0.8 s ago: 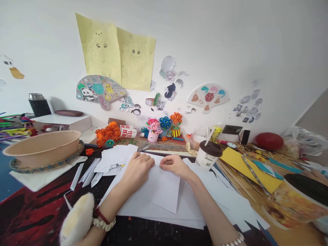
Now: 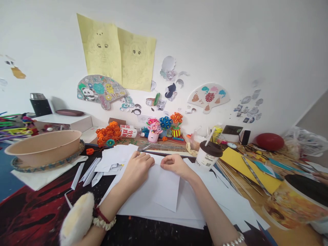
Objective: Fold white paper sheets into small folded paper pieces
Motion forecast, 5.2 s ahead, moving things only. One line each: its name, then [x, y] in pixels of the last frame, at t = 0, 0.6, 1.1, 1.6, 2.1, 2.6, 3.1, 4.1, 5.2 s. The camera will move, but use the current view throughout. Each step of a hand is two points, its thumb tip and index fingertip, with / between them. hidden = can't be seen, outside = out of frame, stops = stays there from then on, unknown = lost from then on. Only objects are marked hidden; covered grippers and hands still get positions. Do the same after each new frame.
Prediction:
folded white paper sheet: [163, 186] [154, 177] [148, 171] [150, 171] [154, 179] [153, 184] [153, 183] [157, 180] [162, 175]
left hand: [150, 162]/[152, 168] [142, 157]/[145, 162] [137, 152]/[139, 156] [144, 153]/[145, 157] [152, 159]/[153, 164] [153, 158]/[153, 162] [153, 159]/[152, 163] [154, 159]/[154, 164] [156, 160]/[154, 165]
right hand: [161, 167]/[161, 167] [163, 165]/[164, 166] [167, 163]/[168, 165] [166, 155]/[166, 150] [169, 151]/[167, 155] [167, 153]/[169, 159] [168, 152]/[175, 159] [172, 150]/[177, 158] [177, 147]/[180, 155]

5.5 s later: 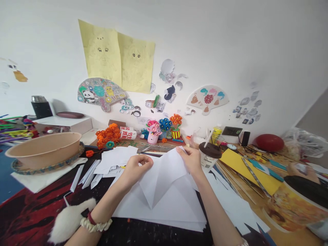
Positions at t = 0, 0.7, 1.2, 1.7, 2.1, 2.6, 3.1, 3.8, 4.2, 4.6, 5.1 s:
folded white paper sheet: [162, 174] [168, 169] [168, 167] [167, 162] [165, 161] [157, 172] [157, 184] [154, 186] [160, 183] [162, 170] [166, 170]
left hand: [154, 162]/[153, 167] [151, 162]/[151, 167] [149, 161]/[149, 166] [141, 158]/[140, 160] [144, 154]/[142, 149] [143, 160]/[137, 164] [147, 165]/[148, 167] [148, 167]/[149, 170] [145, 166]/[146, 169] [147, 159]/[146, 168] [156, 162]/[154, 169]
right hand: [178, 148]/[180, 156] [184, 146]/[184, 150] [185, 146]/[185, 149] [185, 145]/[184, 148] [184, 144]/[182, 146] [164, 158]/[163, 147] [154, 165]/[151, 167] [155, 167]/[151, 171] [161, 163]/[158, 167] [168, 153]/[167, 154] [171, 150]/[170, 149]

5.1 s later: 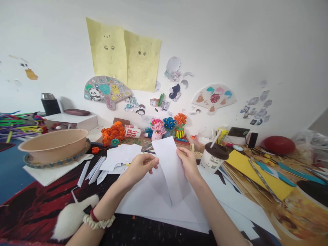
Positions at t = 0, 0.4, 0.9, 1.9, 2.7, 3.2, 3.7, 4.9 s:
folded white paper sheet: [171, 169] [170, 170] [159, 167] [159, 165] [163, 160] [160, 171] [162, 185] [154, 163]
left hand: [161, 160]/[159, 167] [164, 168]/[161, 173] [158, 158]/[157, 162] [159, 159]/[156, 165] [143, 157]/[141, 157] [151, 159]/[147, 145] [147, 155]/[144, 154] [142, 157]/[142, 144]
right hand: [176, 149]/[175, 148] [175, 150]/[175, 145] [161, 159]/[165, 145] [156, 168]/[161, 147] [185, 144]/[170, 143] [181, 144]/[159, 151] [178, 147]/[162, 154] [172, 156]/[171, 162]

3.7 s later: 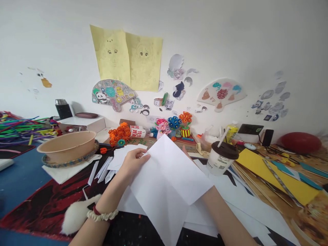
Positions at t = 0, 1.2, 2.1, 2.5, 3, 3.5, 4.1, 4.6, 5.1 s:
folded white paper sheet: [167, 184] [158, 163] [157, 146] [165, 162] [159, 188] [162, 186] [162, 175] [159, 190] [159, 192]
left hand: [151, 155]/[149, 154] [146, 157]/[147, 144] [160, 159]/[163, 152] [151, 154]/[154, 157] [161, 164]/[159, 172] [159, 166]/[156, 174] [144, 157]/[143, 163] [167, 162]/[168, 165] [166, 162]/[168, 165]
right hand: [183, 146]/[167, 154] [177, 156]/[175, 162] [171, 158]/[167, 154] [185, 147]/[184, 148] [177, 150]/[170, 156] [174, 160]/[175, 163] [179, 156]/[178, 157] [169, 160]/[169, 162] [171, 159]/[169, 163]

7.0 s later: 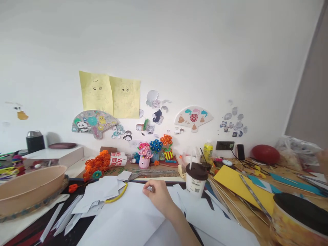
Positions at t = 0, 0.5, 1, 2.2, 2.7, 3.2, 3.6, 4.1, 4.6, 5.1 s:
folded white paper sheet: [134, 215] [124, 230] [118, 218] [145, 233] [147, 213] [144, 203] [145, 203] [148, 236] [141, 237] [139, 238]
right hand: [145, 191]/[143, 193] [147, 195]/[145, 197] [149, 192]/[147, 195] [156, 186]/[153, 188] [166, 178]/[165, 180] [164, 178]/[163, 179] [161, 180]/[160, 181] [150, 188]/[148, 190] [148, 188]/[149, 191] [145, 189]/[148, 192]

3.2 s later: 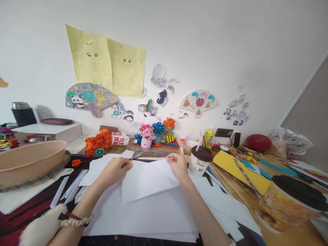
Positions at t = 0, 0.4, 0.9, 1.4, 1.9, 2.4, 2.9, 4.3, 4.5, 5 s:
folded white paper sheet: [149, 179] [149, 179] [154, 205] [148, 207] [146, 208] [145, 206] [145, 205] [148, 200] [148, 201] [148, 197]
left hand: [132, 165]/[128, 172] [136, 167]/[138, 170] [151, 177]/[152, 181] [150, 171]/[150, 175] [151, 169]/[150, 171] [151, 167]/[150, 168] [151, 168]/[150, 171] stops
right hand: [167, 158]/[166, 159] [164, 160]/[163, 161] [154, 166]/[152, 168] [153, 166]/[153, 169] [150, 167]/[153, 170] [150, 165]/[153, 168] [153, 165]/[155, 168] [160, 159]/[162, 162] [160, 159]/[162, 161] [161, 157]/[163, 159]

